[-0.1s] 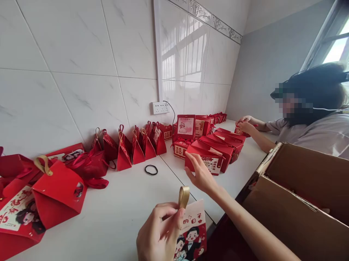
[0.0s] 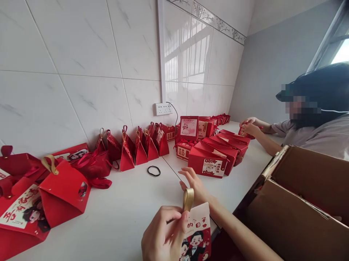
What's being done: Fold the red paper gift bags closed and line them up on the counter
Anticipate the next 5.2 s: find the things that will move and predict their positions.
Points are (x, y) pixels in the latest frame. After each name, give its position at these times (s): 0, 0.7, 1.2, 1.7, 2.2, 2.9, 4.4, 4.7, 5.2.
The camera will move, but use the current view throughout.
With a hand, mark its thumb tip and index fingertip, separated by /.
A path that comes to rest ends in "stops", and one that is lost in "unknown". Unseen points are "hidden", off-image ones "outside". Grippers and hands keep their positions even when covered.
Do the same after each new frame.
red gift bag with cartoon wedding couple and gold loop: (195, 238) (198, 230) (200, 229) (201, 229) (199, 234) stops
left hand: (182, 212)/(183, 219) (187, 204)/(195, 196) (187, 206)/(195, 196) (186, 207)/(194, 196) (188, 208)/(196, 198) (187, 206)/(194, 194) (186, 205)/(194, 193) (187, 205)/(195, 194) (186, 208)/(196, 195)
right hand: (183, 181)/(179, 172) (203, 206)/(195, 199) (197, 210)/(192, 203) (197, 208)/(194, 203) (198, 206)/(194, 204) (199, 203)/(193, 204) (198, 205)/(196, 204) (198, 205)/(195, 204) (201, 203)/(195, 206)

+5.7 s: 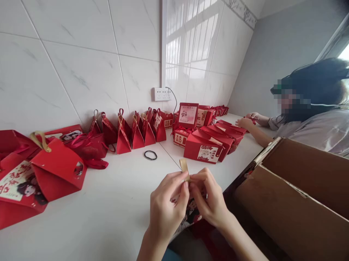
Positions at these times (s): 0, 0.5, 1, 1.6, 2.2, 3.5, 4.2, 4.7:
red gift bag with cartoon wedding couple and gold loop: (190, 210) (191, 209) (191, 206) (193, 204) outside (220, 184) (276, 189) outside
left hand: (184, 183)/(191, 175) (183, 181)/(190, 171) (184, 184)/(192, 171) (179, 187)/(187, 168) (187, 204)/(191, 214) (209, 207)/(192, 182) (243, 188)/(280, 209) (325, 237)/(301, 188)
right hand: (194, 183)/(190, 183) (194, 180)/(190, 181) (191, 182)/(191, 183) (199, 181)/(194, 175) (221, 209)/(224, 222) (254, 180)/(231, 173) (325, 177)/(322, 204) outside

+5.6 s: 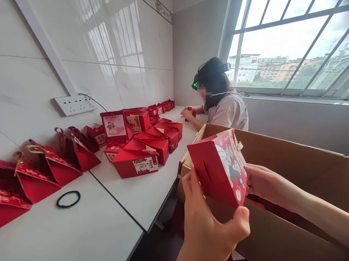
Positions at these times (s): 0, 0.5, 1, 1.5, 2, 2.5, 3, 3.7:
red gift bag with cartoon wedding couple and gold loop: (219, 168) (220, 166) (216, 163) (221, 157) (220, 150) (220, 146) (226, 151) (235, 146)
left hand: (231, 207)/(198, 164) (233, 203)/(200, 162) (233, 192)/(196, 162) (211, 159)/(207, 162) (225, 169)/(194, 148) (232, 161)/(202, 143) (209, 169)/(207, 162) (212, 183)/(209, 175)

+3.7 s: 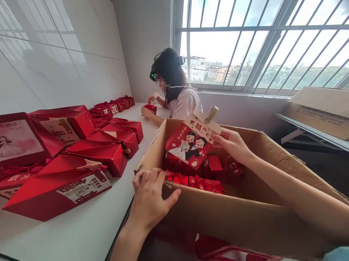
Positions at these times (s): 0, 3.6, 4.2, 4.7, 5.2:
red gift bag with cartoon wedding couple and gold loop: (191, 142) (219, 149) (211, 158) (210, 156) (211, 146)
left hand: (174, 188)/(171, 178) (173, 187)/(168, 186) (191, 166)/(181, 160) (195, 150)/(189, 151) (194, 147)/(189, 147)
right hand: (209, 136)/(207, 135) (228, 141)/(235, 144) (220, 152)/(212, 150) (240, 138)/(223, 142) (262, 186)/(211, 157)

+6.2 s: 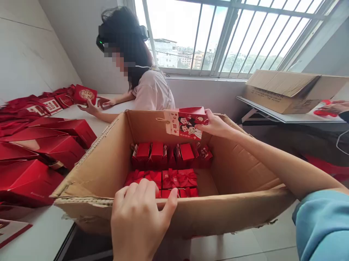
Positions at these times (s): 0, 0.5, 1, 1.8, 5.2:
red gift bag with cartoon wedding couple and gold loop: (187, 123) (208, 138) (206, 150) (202, 151) hidden
left hand: (171, 189)/(157, 196) (168, 188)/(157, 198) (180, 195)/(161, 201) (178, 196)/(162, 202) unknown
right hand: (195, 127)/(196, 118) (209, 135)/(217, 130) (200, 146)/(210, 145) (202, 158)/(198, 145) (38, 228)/(54, 213)

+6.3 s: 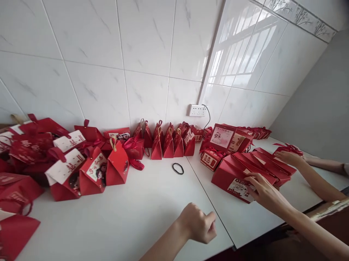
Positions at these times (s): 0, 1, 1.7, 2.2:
red gift bag with white illustrated flap: (233, 181) (194, 180) (181, 186) (187, 189)
left hand: (208, 225)/(209, 225) (187, 185)/(179, 173) (172, 176)/(167, 167) (187, 169)/(181, 169)
right hand: (248, 184)/(243, 180) (212, 178)/(220, 158) (188, 184)/(185, 173) (192, 191)/(186, 180)

